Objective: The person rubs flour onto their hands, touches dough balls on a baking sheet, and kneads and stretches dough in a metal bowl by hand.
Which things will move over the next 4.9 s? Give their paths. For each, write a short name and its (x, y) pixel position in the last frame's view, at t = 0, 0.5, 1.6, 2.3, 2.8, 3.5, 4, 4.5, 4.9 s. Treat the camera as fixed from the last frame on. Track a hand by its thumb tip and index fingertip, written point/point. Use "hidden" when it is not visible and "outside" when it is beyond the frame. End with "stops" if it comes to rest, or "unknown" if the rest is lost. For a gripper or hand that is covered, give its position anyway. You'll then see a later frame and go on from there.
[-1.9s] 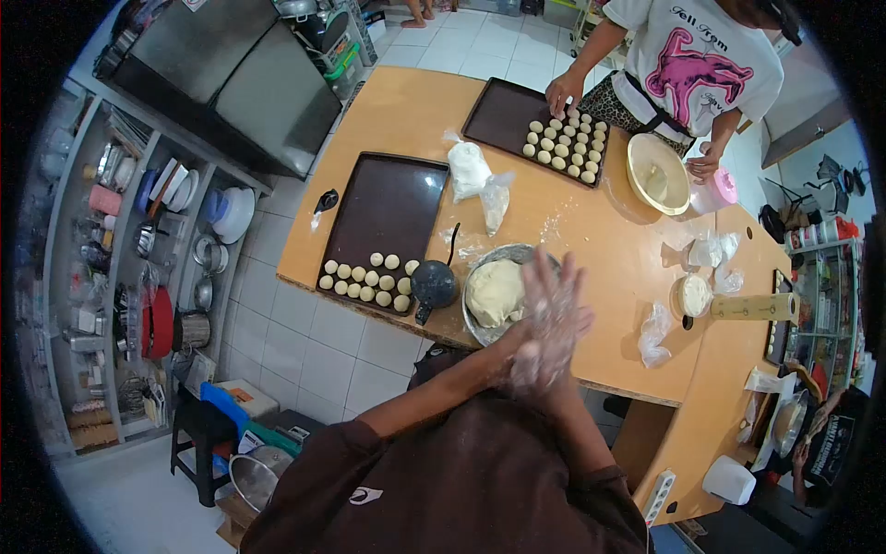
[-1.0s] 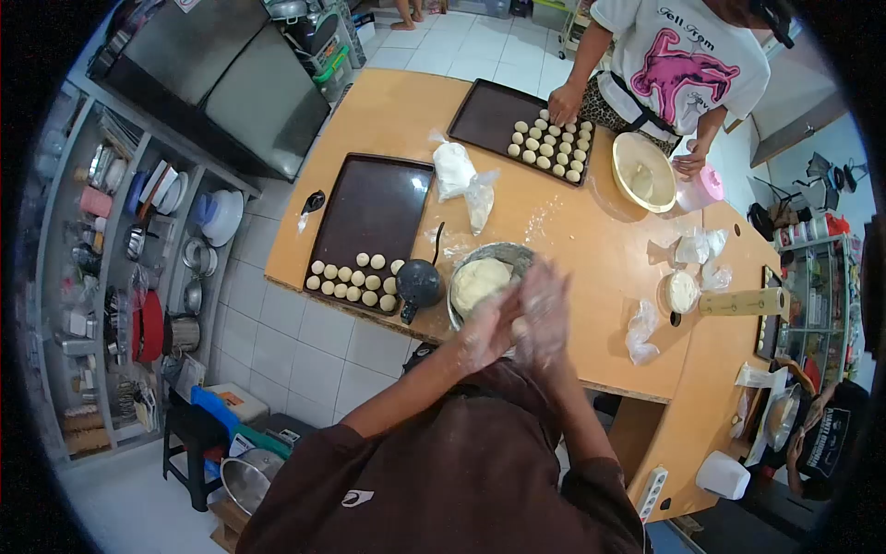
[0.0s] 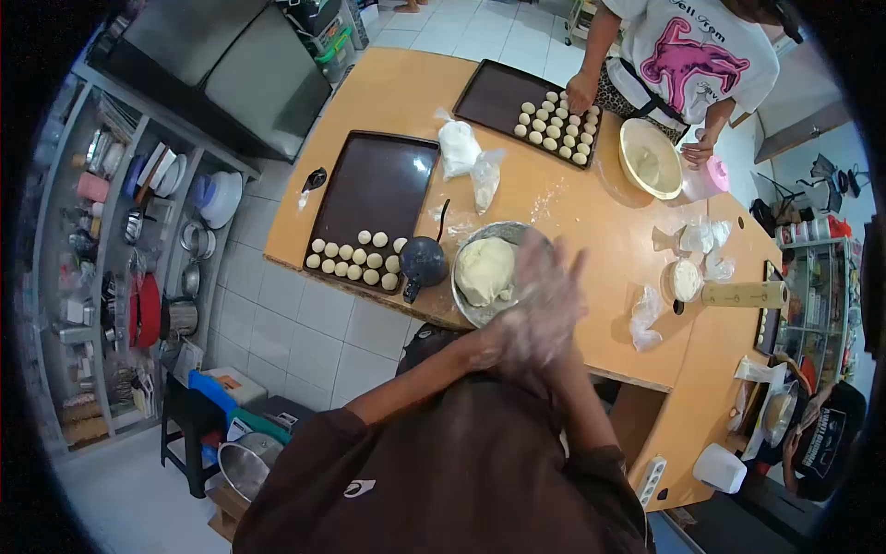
left hand: (523, 286)/(555, 290) (496, 270)/(528, 274) (502, 275)/(529, 277) (501, 272)/(534, 271) (480, 261)/(519, 250) (462, 281)/(494, 275) (474, 273)/(511, 262) (458, 280)/(488, 274) (431, 292)/(468, 283)
right hand: (491, 326)/(507, 261) (483, 324)/(493, 270) (481, 318)/(492, 269) (495, 297)/(499, 250) (458, 340)/(456, 291) (467, 325)/(455, 286) (431, 362)/(413, 315) (433, 328)/(418, 279) (433, 295)/(454, 259)

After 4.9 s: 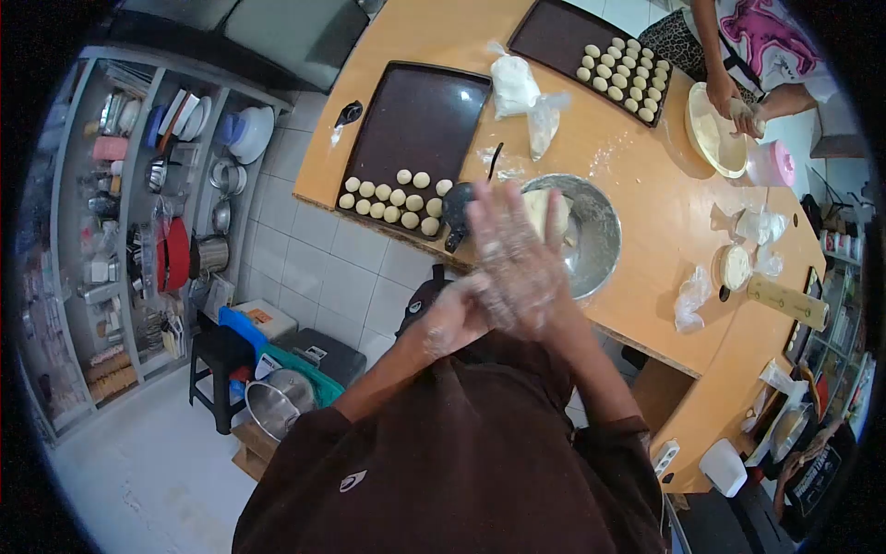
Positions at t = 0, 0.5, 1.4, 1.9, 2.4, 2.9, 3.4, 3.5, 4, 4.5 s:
small round dough ball: hidden (432, 264) (387, 171) stops
left hand: (479, 260)/(521, 248) (429, 224)/(445, 245) (384, 178)/(386, 157) (381, 174)/(382, 161) (385, 176)/(390, 164) (385, 175)/(389, 167) (384, 172)/(388, 158) (384, 175)/(389, 161) (386, 180)/(394, 163) (390, 182)/(401, 161)
right hand: (480, 259)/(508, 221) (429, 238)/(443, 175) (495, 286)/(520, 258) (490, 257)/(512, 226) (486, 260)/(507, 232) (481, 256)/(498, 235) (484, 253)/(502, 232) (484, 254)/(502, 233) (489, 258)/(505, 238) (490, 264)/(505, 245)

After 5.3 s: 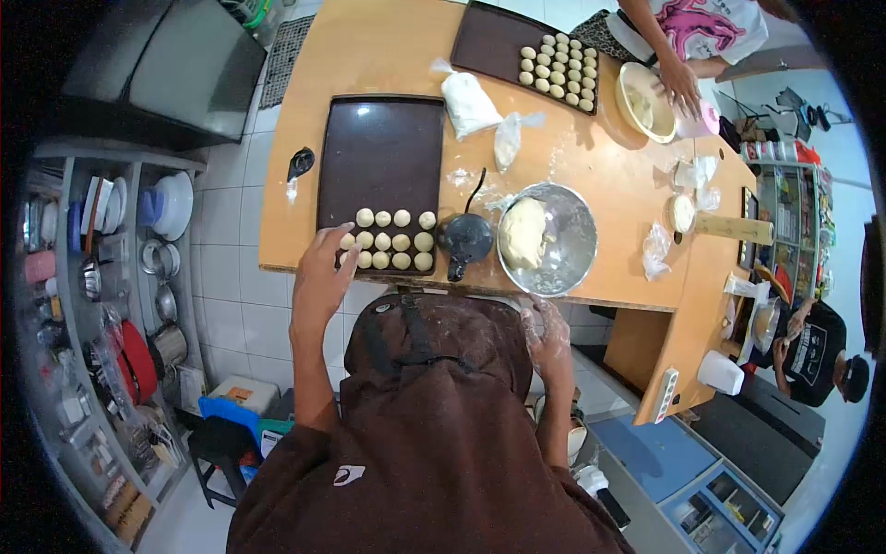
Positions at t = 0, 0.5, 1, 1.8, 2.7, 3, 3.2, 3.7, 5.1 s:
left hand: (355, 247)/(348, 226) (472, 258)/(470, 234) (545, 277)/(541, 256) (606, 259)/(625, 251) (614, 261)/(639, 253) (608, 266)/(622, 251) (609, 258)/(619, 237) (613, 264)/(627, 249) (618, 255)/(620, 227)
right hand: (526, 313)/(534, 296) (548, 267)/(559, 243) (543, 243)/(543, 240) (597, 329)/(606, 268) (624, 332)/(626, 276) (607, 338)/(612, 286) (601, 320)/(608, 271) (607, 335)/(611, 286) (606, 331)/(605, 284)

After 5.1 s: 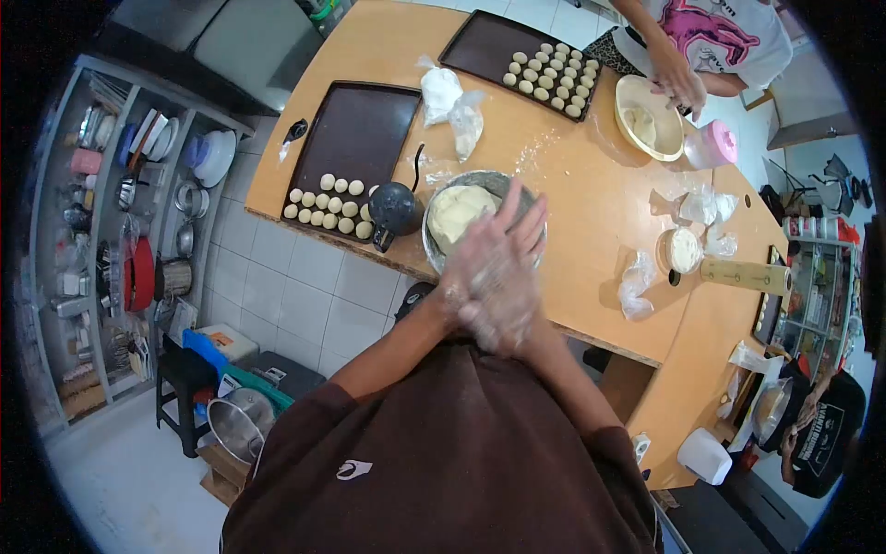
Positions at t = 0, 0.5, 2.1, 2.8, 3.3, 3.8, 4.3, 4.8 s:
left hand: (499, 213)/(533, 198) (516, 234)/(558, 223) (489, 228)/(527, 222) (491, 229)/(522, 226) (473, 231)/(518, 218) (512, 268)/(543, 247) (492, 228)/(517, 228) (483, 218)/(523, 207)
right hand: (466, 302)/(466, 239) (427, 325)/(421, 259) (472, 237)/(506, 205) (472, 273)/(474, 213) (443, 320)/(431, 265) (444, 287)/(437, 232) (478, 261)/(486, 205) (434, 335)/(415, 288)

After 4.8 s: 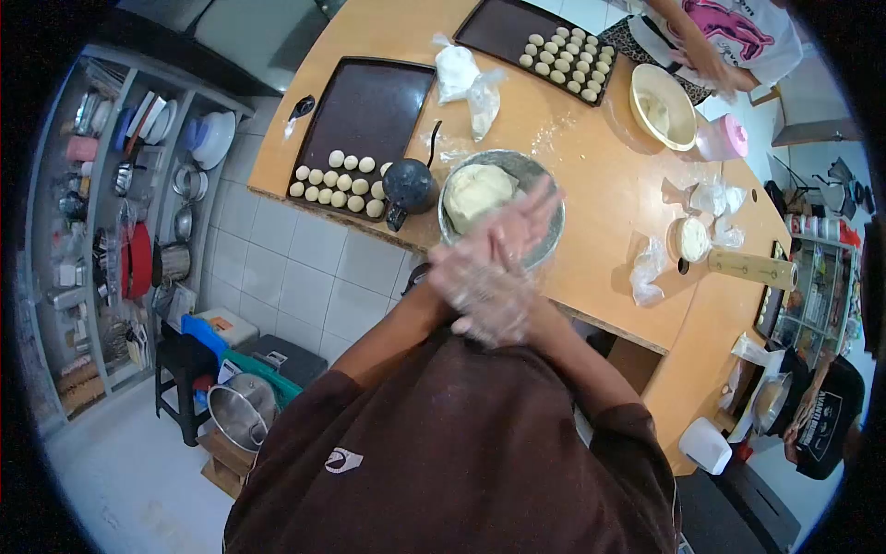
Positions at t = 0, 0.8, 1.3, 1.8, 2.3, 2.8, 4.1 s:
left hand: (510, 197)/(548, 187) (459, 203)/(510, 188) (464, 199)/(534, 209) (439, 175)/(508, 161) (489, 209)/(539, 206) (454, 195)/(507, 201) (455, 209)/(494, 200)
right hand: (460, 317)/(443, 268) (429, 325)/(405, 279) (473, 242)/(472, 184) (449, 286)/(441, 232) (419, 308)/(395, 255) (457, 240)/(461, 175) (441, 242)/(396, 234)

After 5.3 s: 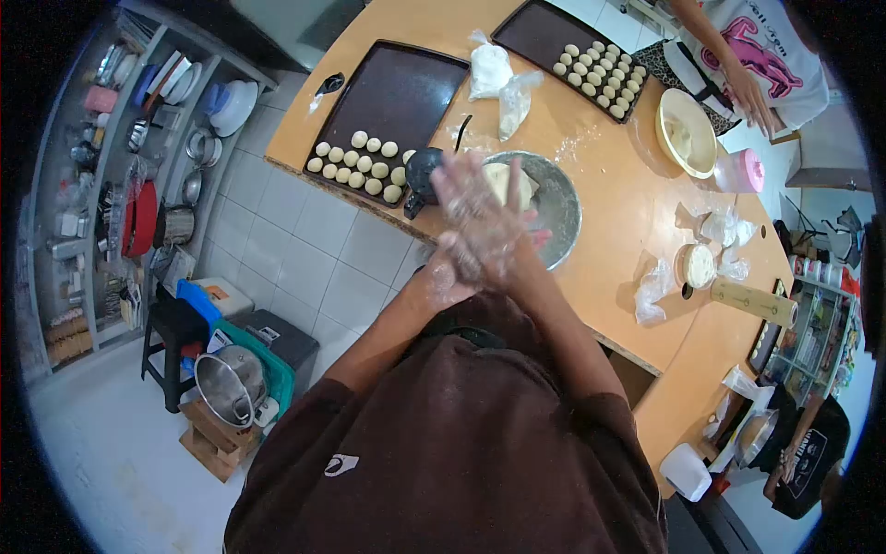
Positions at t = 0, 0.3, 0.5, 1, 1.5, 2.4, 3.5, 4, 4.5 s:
small round dough ball: hidden (440, 231) (409, 222) (321, 170) (345, 132) stops
left hand: (483, 213)/(525, 213) (428, 205)/(461, 212) (395, 205)/(423, 202) (327, 166)/(321, 161) (341, 135)/(342, 122) (334, 138)/(338, 121) (282, 117)/(282, 112) (457, 212)/(469, 191) (490, 255)/(518, 211)
right hand: (439, 241)/(437, 180) (519, 204)/(538, 151) (568, 211)/(585, 168) (519, 234)/(538, 207) (497, 251)/(519, 233) (468, 228)/(494, 215) (471, 221)/(513, 218) (491, 224)/(510, 205) (511, 228)/(522, 208)

